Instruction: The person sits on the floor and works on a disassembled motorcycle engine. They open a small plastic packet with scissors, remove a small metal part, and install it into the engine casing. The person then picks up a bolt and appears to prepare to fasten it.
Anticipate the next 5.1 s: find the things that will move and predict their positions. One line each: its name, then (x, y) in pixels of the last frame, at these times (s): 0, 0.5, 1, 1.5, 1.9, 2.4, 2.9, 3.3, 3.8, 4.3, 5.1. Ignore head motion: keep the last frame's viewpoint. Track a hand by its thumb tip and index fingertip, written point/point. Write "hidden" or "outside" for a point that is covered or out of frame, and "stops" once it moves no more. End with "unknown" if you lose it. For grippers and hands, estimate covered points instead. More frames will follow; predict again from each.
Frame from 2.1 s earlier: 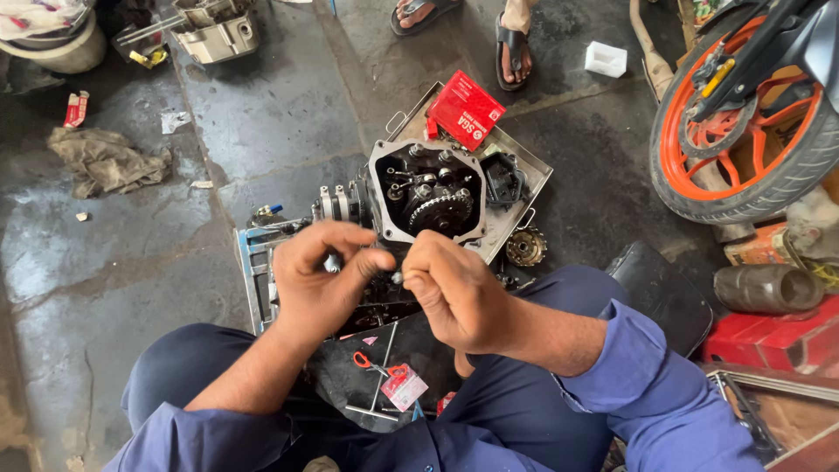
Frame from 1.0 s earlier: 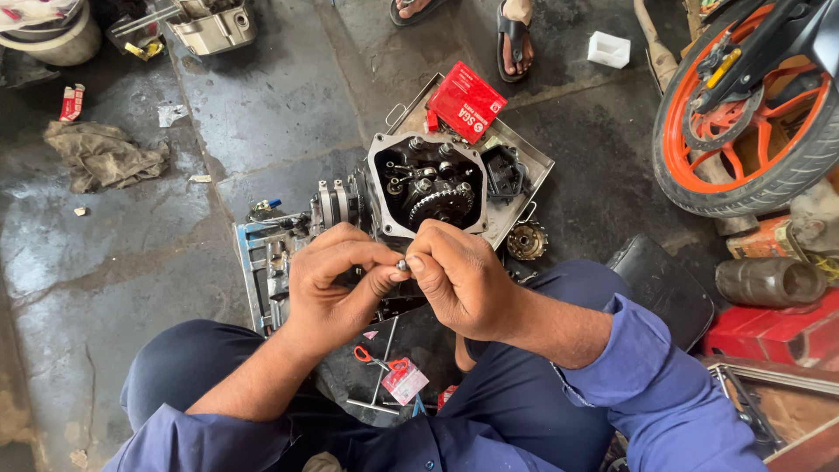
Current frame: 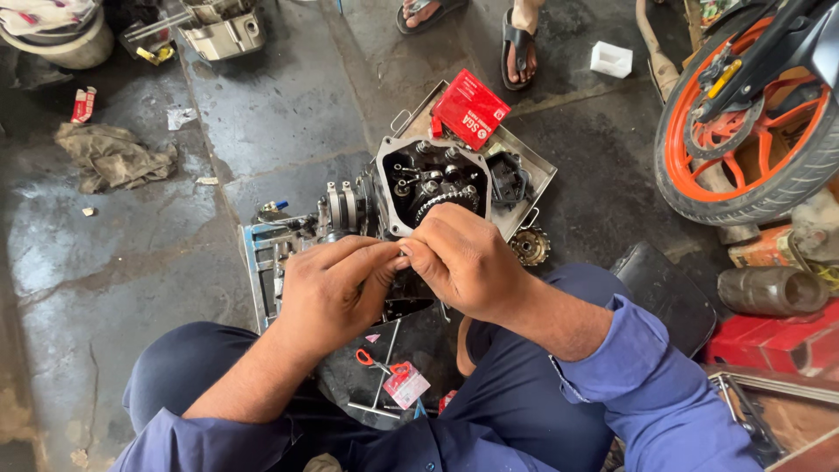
small metal bolt: (402, 254) hidden hidden hidden hidden (409, 253) (457, 216) (490, 191) (458, 193) (457, 192) (460, 184)
left hand: (400, 261)/(396, 251) (398, 267)/(393, 257) (399, 269)/(395, 254) (397, 266)/(393, 252) (401, 270)/(397, 255) (402, 268)/(398, 248) (403, 277)/(404, 261) (388, 274)/(390, 259) (361, 267)/(363, 258) (359, 265)/(359, 257) (355, 262)/(353, 255)
right hand: (404, 244)/(419, 248) (398, 253)/(425, 256) (409, 250)/(418, 248) (410, 254)/(420, 253) (407, 252)/(421, 254) (417, 232)/(434, 270) (415, 266)/(402, 249) (489, 185)/(485, 181) (463, 196)/(462, 182) (462, 193)/(460, 184) (465, 193)/(472, 188)

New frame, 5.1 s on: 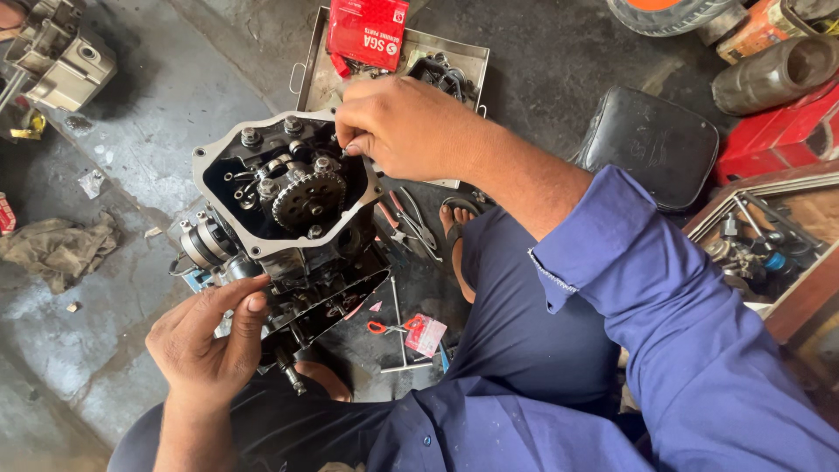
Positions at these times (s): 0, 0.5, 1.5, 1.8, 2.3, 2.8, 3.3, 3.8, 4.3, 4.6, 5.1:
left hand: (263, 285)/(258, 278) (258, 276)/(256, 270) (248, 280)/(250, 271) (246, 279)/(248, 272) (245, 278)/(249, 271) (246, 280)/(251, 272) (244, 280)/(249, 274) (246, 280)/(250, 273) (247, 289)/(257, 278) outside outside
right hand: (349, 154)/(354, 144) (328, 143)/(352, 141) (337, 138)/(368, 143) (357, 143)/(370, 141) (338, 141)/(360, 140) (340, 144)/(361, 139) (342, 143)/(363, 139) (340, 142)/(366, 142) (342, 140)/(377, 147) (344, 143)/(368, 147) (331, 151)/(367, 155)

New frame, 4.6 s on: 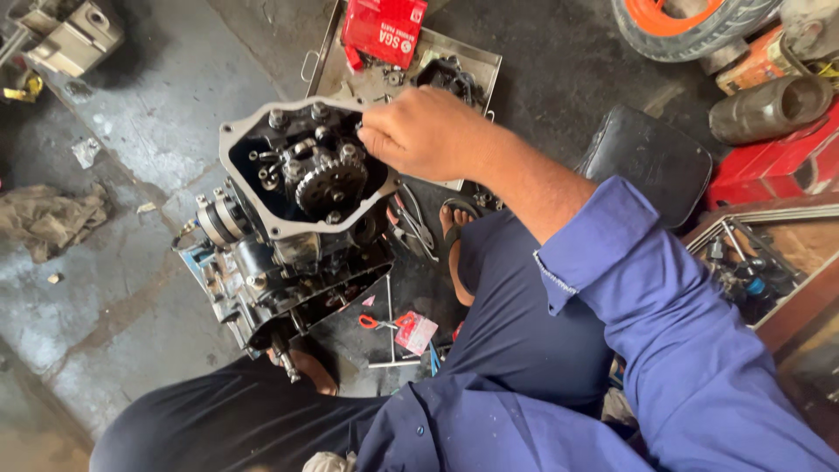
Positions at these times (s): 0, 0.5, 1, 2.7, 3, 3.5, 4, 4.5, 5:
orange-handled scissors: (383, 323) (383, 323) (383, 323) (383, 323) (383, 323) (383, 323) (375, 331) (366, 341) (355, 353)
red and white plastic packet: (416, 332) (416, 332) (416, 332) (416, 332) (416, 332) (416, 332) (428, 337) (420, 344) (426, 402)
left hand: (274, 453)/(287, 463) outside/(326, 467) outside outside outside (318, 384)/(312, 370) (305, 381)/(301, 371) (323, 361)/(314, 360) (328, 389)/(313, 323)
right hand: (363, 135)/(386, 141) (351, 141)/(383, 149) (353, 138)/(384, 145) (390, 251)/(428, 231) (433, 353)/(441, 334) (401, 353)/(417, 332) (384, 342)/(391, 322) (370, 367)/(376, 354) (372, 394)/(370, 380)

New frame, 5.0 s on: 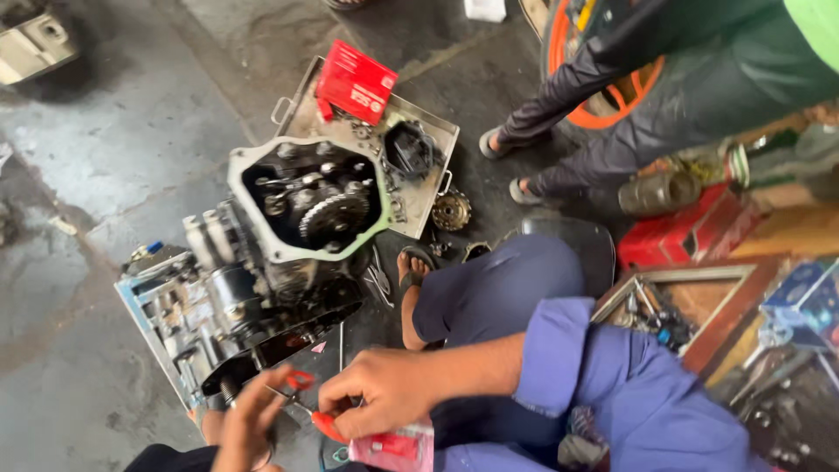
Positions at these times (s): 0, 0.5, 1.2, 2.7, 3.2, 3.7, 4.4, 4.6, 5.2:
orange-handled scissors: (304, 404) (300, 407) (314, 356) hidden (382, 337) (386, 345) (360, 395) (365, 382) (363, 409)
red and white plastic packet: (393, 448) (373, 383) (322, 359) (306, 389) (331, 382) (326, 381) (283, 370) (286, 374) (272, 381)
left hand: (283, 439)/(269, 366) (312, 388)/(318, 377) (346, 357)/(342, 343) (289, 376)/(286, 353) (343, 382)/(342, 367) (346, 365)/(337, 340) (312, 379)/(312, 365) (316, 388)/(309, 365) (303, 391)/(289, 370)
right hand: (342, 438)/(336, 425) (340, 351)/(344, 343) (335, 388)/(319, 376) unknown

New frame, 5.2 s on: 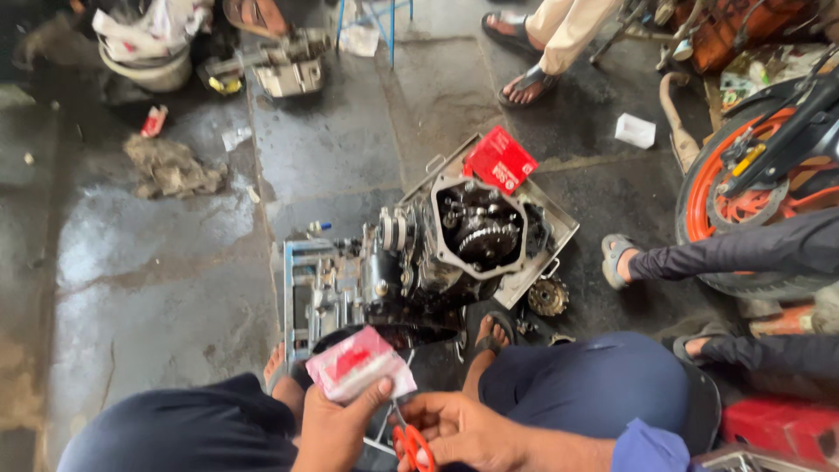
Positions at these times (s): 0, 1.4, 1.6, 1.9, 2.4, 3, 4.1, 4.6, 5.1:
orange-handled scissors: (410, 439) (422, 429) (425, 427) (420, 426) (421, 429) (428, 436) (416, 426) (444, 440) (452, 432)
red and white plastic packet: (359, 367) (343, 378) (346, 374) (352, 374) (360, 373) (375, 378) (353, 362) (354, 367) (383, 390)
left hand: (386, 384)/(380, 362) (380, 388)/(380, 379) (384, 390)/(382, 378) (387, 393)/(386, 381) (394, 398)/(394, 383) (402, 415)/(401, 398) (368, 383)/(371, 362) (363, 387)/(377, 380) (403, 418)/(411, 402)
right hand: (423, 452)/(395, 421) (429, 436)/(415, 403) (432, 431)/(418, 402) (425, 439)/(416, 403) (424, 447)/(418, 405) (429, 453)/(423, 410) (397, 431)/(381, 399) (450, 440)/(433, 421) (433, 397)/(410, 393)

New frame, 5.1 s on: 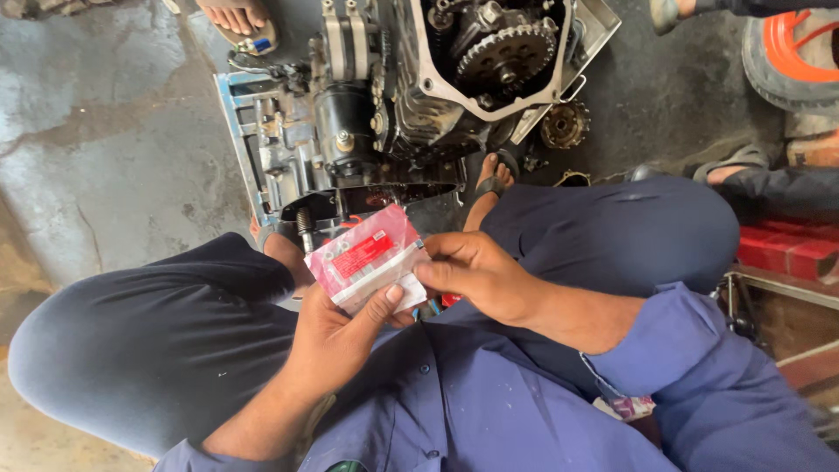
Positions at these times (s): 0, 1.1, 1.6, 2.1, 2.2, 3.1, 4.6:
red and white plastic packet: (368, 261) (367, 275) (378, 277) (403, 219) (407, 193) (385, 151) (386, 122)
left hand: (393, 291)/(403, 271) (355, 276)/(357, 267) (367, 287)/(351, 290) (391, 261)/(396, 225) (404, 212)/(409, 193) (395, 216)/(364, 164) (369, 181)/(363, 114)
right hand: (427, 265)/(401, 260) (412, 271)/(396, 270) (420, 268)/(399, 268) (444, 209)/(415, 200) (454, 186)/(423, 173) (429, 162)/(404, 143) (423, 173)/(405, 161)

